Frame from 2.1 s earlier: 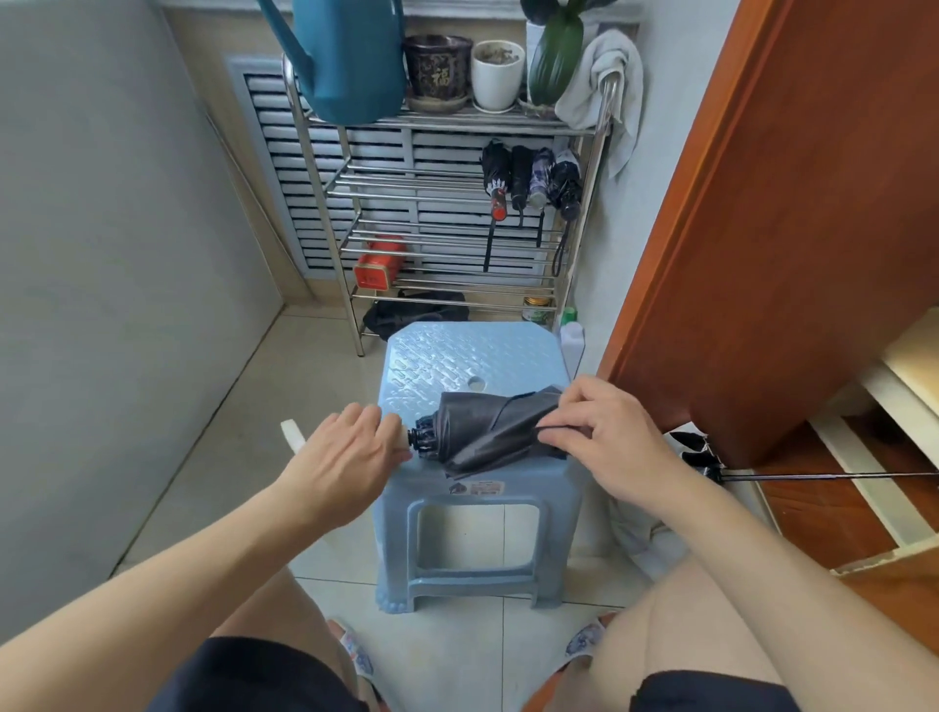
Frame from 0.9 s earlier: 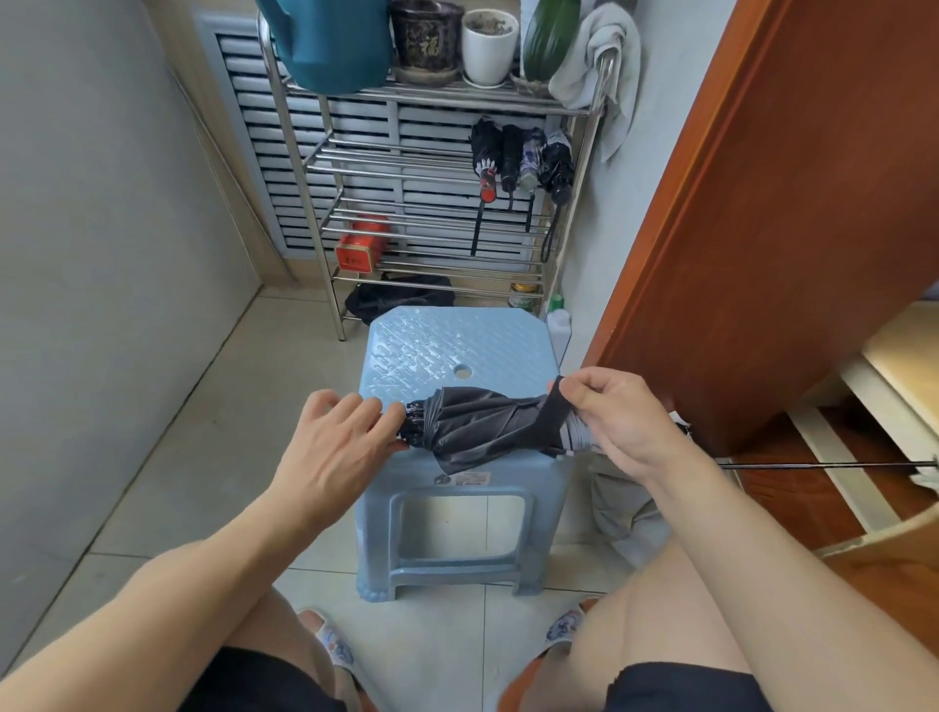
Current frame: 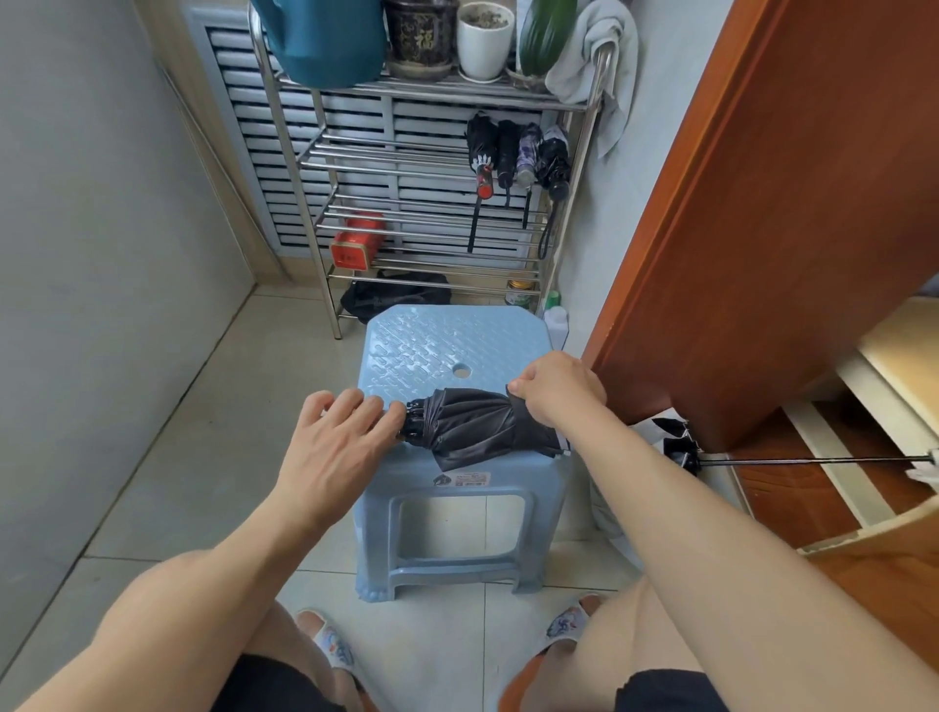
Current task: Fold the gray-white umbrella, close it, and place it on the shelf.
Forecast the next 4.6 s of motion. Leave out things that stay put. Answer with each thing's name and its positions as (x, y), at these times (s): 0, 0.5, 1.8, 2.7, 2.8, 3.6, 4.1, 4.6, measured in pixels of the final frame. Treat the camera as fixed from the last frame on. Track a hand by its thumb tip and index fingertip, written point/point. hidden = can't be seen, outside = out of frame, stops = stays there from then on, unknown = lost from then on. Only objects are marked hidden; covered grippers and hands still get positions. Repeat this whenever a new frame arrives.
left hand: (367, 420)/(381, 408) (384, 439)/(391, 411) (445, 413)/(433, 425) (435, 399)/(429, 419) (438, 395)/(431, 418) (440, 402)/(437, 407) (445, 414)/(432, 424) (439, 402)/(433, 415)
right hand: (513, 379)/(526, 386) (525, 377)/(512, 368) (552, 385)/(540, 390) (541, 391)/(568, 409) (542, 392)/(560, 408) (555, 387)/(567, 401) (546, 417)/(555, 411) (558, 382)/(561, 403)

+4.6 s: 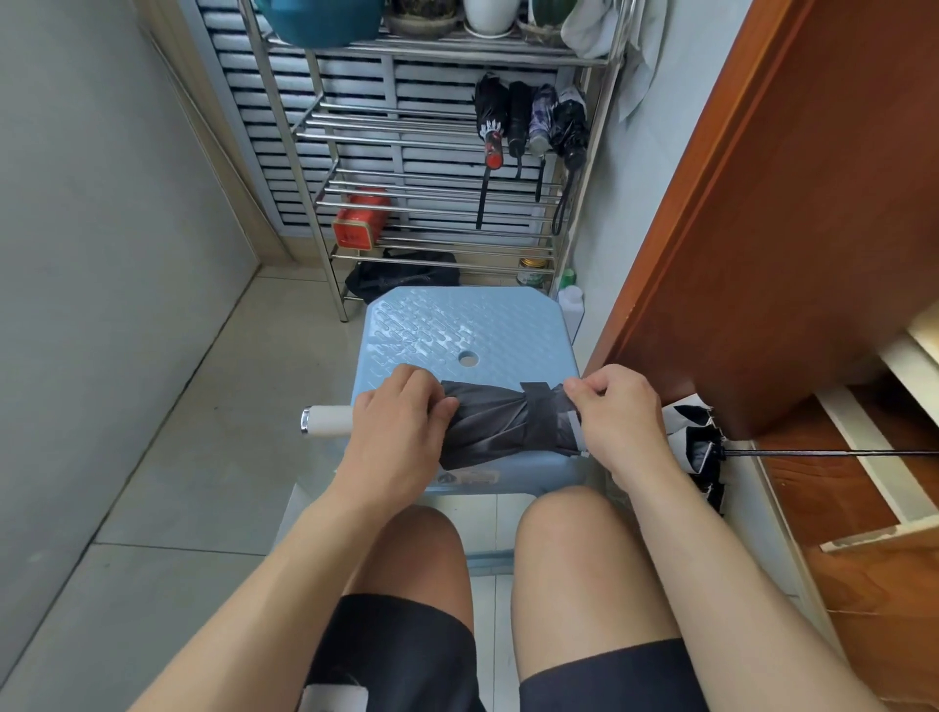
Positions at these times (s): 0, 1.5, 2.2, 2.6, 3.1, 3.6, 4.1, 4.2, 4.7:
gray folding umbrella with white handle: (464, 421) (464, 415) (466, 412) (463, 409) (466, 408) stops
left hand: (441, 396)/(434, 410) (446, 389)/(440, 400) (461, 382)/(416, 415) (454, 366)/(415, 407) (457, 397)/(431, 410) (435, 381)/(437, 354) (463, 434)/(441, 420) (467, 436)/(442, 421) (456, 404)/(444, 411)
right hand: (574, 372)/(577, 396) (563, 381)/(560, 381) (571, 381)/(574, 392) (572, 376)/(577, 387) (574, 375)/(575, 390) (576, 359)/(563, 356) (544, 381)/(556, 382) (544, 387)/(558, 386) (562, 366)/(564, 374)

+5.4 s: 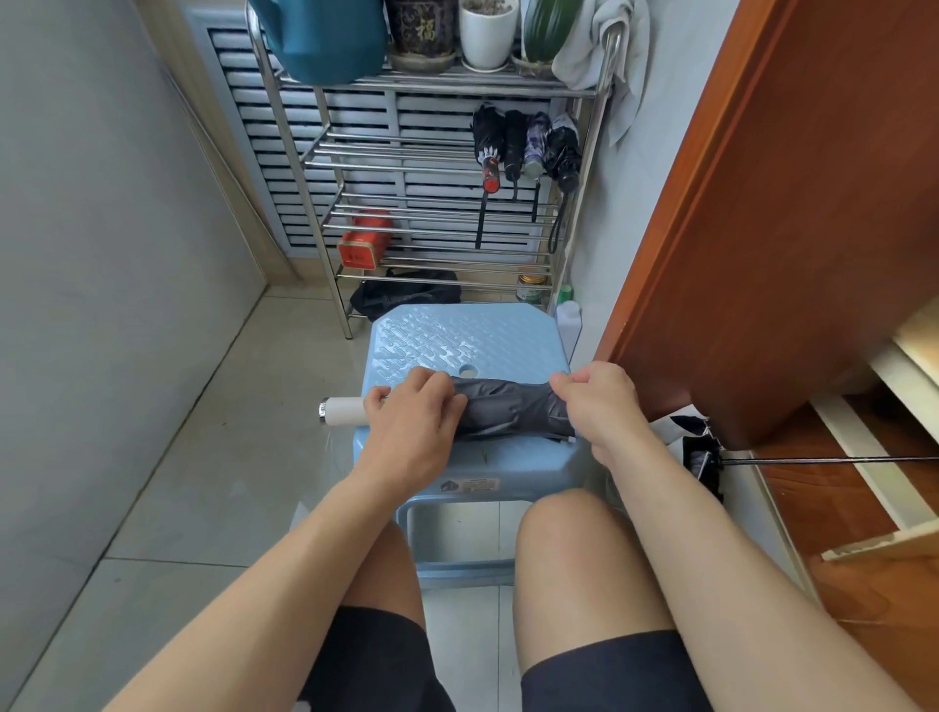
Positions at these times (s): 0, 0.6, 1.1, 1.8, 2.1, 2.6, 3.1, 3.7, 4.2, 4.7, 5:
gray folding umbrella with white handle: (471, 408) (467, 400) (464, 413) (469, 408) (466, 403) (457, 396) (455, 397) (457, 399) (458, 393) (454, 382) (459, 397)
left hand: (451, 391)/(442, 410) (429, 366)/(440, 358) (445, 401)/(447, 390) (445, 402)/(433, 406) (447, 371)/(432, 391) (425, 406)/(437, 399) (430, 374)/(422, 393) (452, 397)/(436, 397) (444, 362)/(430, 379) (451, 423)/(440, 375) (447, 399)/(443, 375)
right hand: (555, 369)/(561, 387) (571, 371)/(570, 368) (572, 376)/(576, 374) (547, 373)/(561, 395) (558, 357)/(562, 368) (568, 335)/(549, 338) (546, 355)/(556, 370) (554, 344)/(548, 353) (546, 351)/(557, 369) (555, 332)/(556, 341) (545, 375)/(553, 367)

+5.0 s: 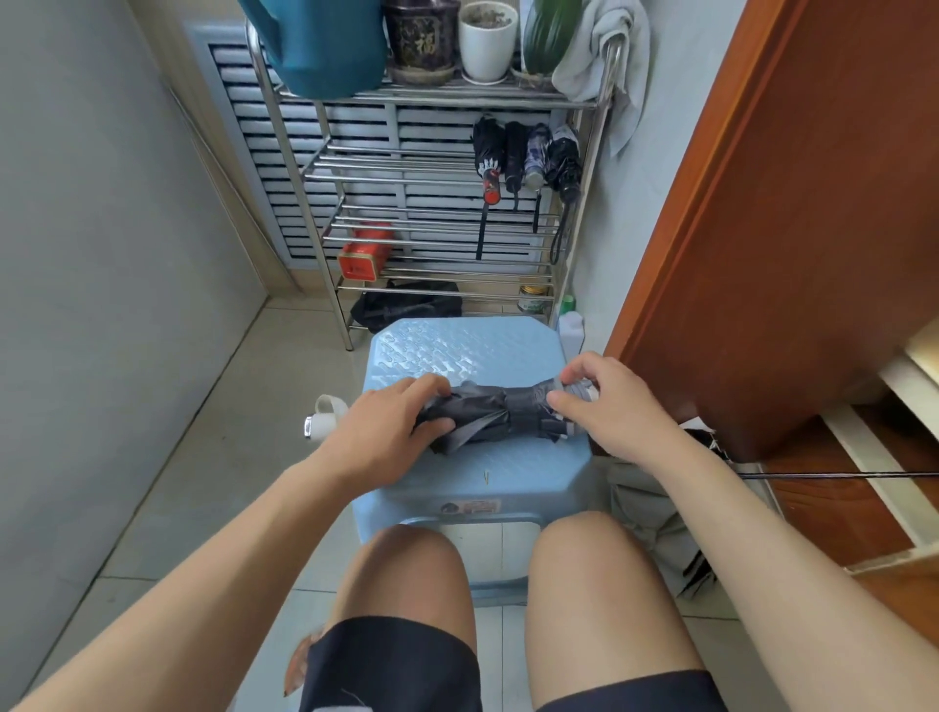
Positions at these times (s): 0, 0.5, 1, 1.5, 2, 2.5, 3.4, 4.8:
left hand: (447, 417)/(443, 393) (444, 402)/(434, 418) (424, 398)/(450, 403) (446, 405)/(437, 414) (437, 377)/(426, 393) (470, 441)/(462, 396) (431, 415)/(445, 416) (462, 435)/(446, 423)
right hand: (547, 392)/(556, 384) (554, 378)/(565, 405) (539, 392)/(549, 389) (543, 378)/(557, 396) (548, 358)/(562, 371) (554, 360)/(540, 360) (547, 406)/(559, 400) (556, 364)/(552, 371)

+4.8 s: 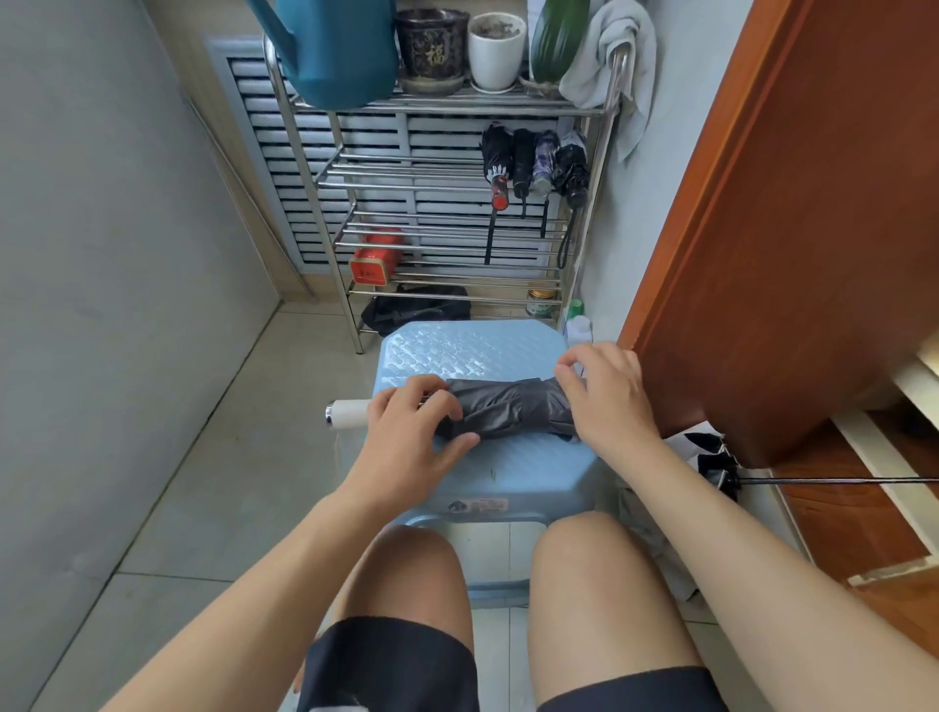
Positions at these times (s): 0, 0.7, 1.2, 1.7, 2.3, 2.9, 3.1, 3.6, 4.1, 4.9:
gray folding umbrella with white handle: (469, 408) (467, 405) (475, 403) (475, 398) (522, 381) (482, 406) (483, 401) (460, 446) (344, 353) (446, 205)
left hand: (470, 434)/(454, 423) (450, 442)/(439, 433) (455, 397)/(441, 389) (461, 363)/(455, 348) (506, 353)/(517, 352) (435, 382)/(448, 382) (452, 332)/(445, 357) (419, 470)/(421, 449) (384, 364)/(362, 369) (408, 217)/(419, 236)
right hand: (562, 366)/(558, 373) (552, 378)/(561, 389) (551, 375)/(558, 384) (564, 361)/(569, 378) (580, 452)/(597, 433) (556, 488)/(581, 466) (564, 522)/(553, 499) (568, 473)/(573, 434) (575, 342)/(563, 358) (469, 255)/(485, 266)

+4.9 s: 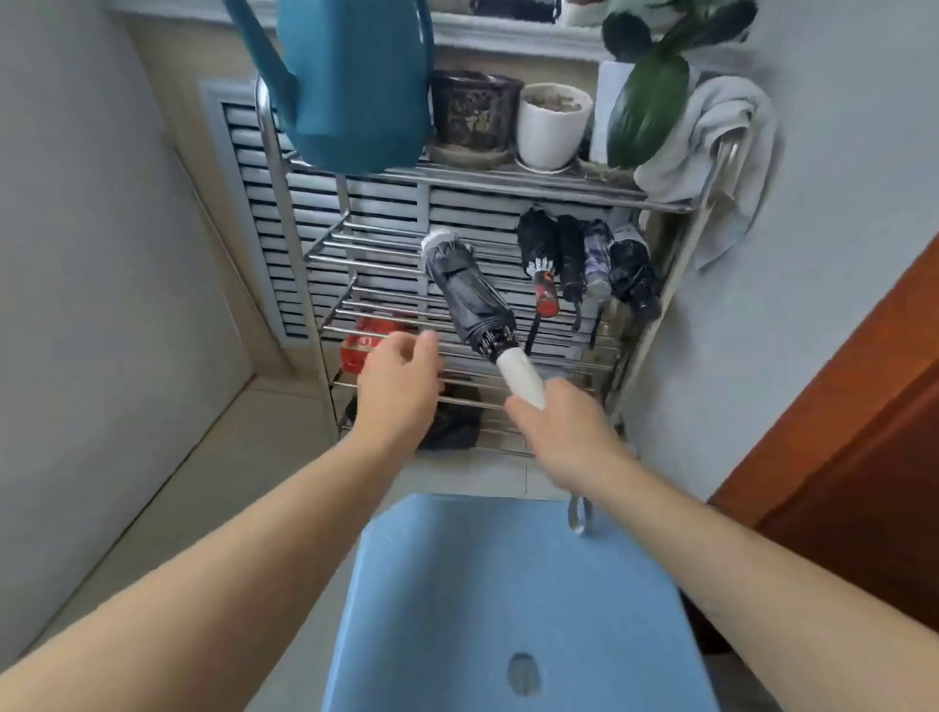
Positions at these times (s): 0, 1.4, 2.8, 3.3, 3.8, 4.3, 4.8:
gray folding umbrella with white handle: (484, 320) (527, 623) (540, 606) (541, 592) (549, 604) (551, 602) (538, 599)
left hand: (426, 335)/(440, 362) (396, 689)/(402, 585) (364, 620)/(367, 623) (381, 559)/(410, 566) (336, 629)/(366, 648) (357, 611)/(376, 586) (366, 576)/(389, 575)
right hand: (512, 397)/(534, 415) (606, 561)/(551, 507) (553, 554)/(542, 567) (538, 534)/(503, 528) (544, 544)/(533, 540) (552, 526)/(551, 542) (549, 537)/(519, 539)

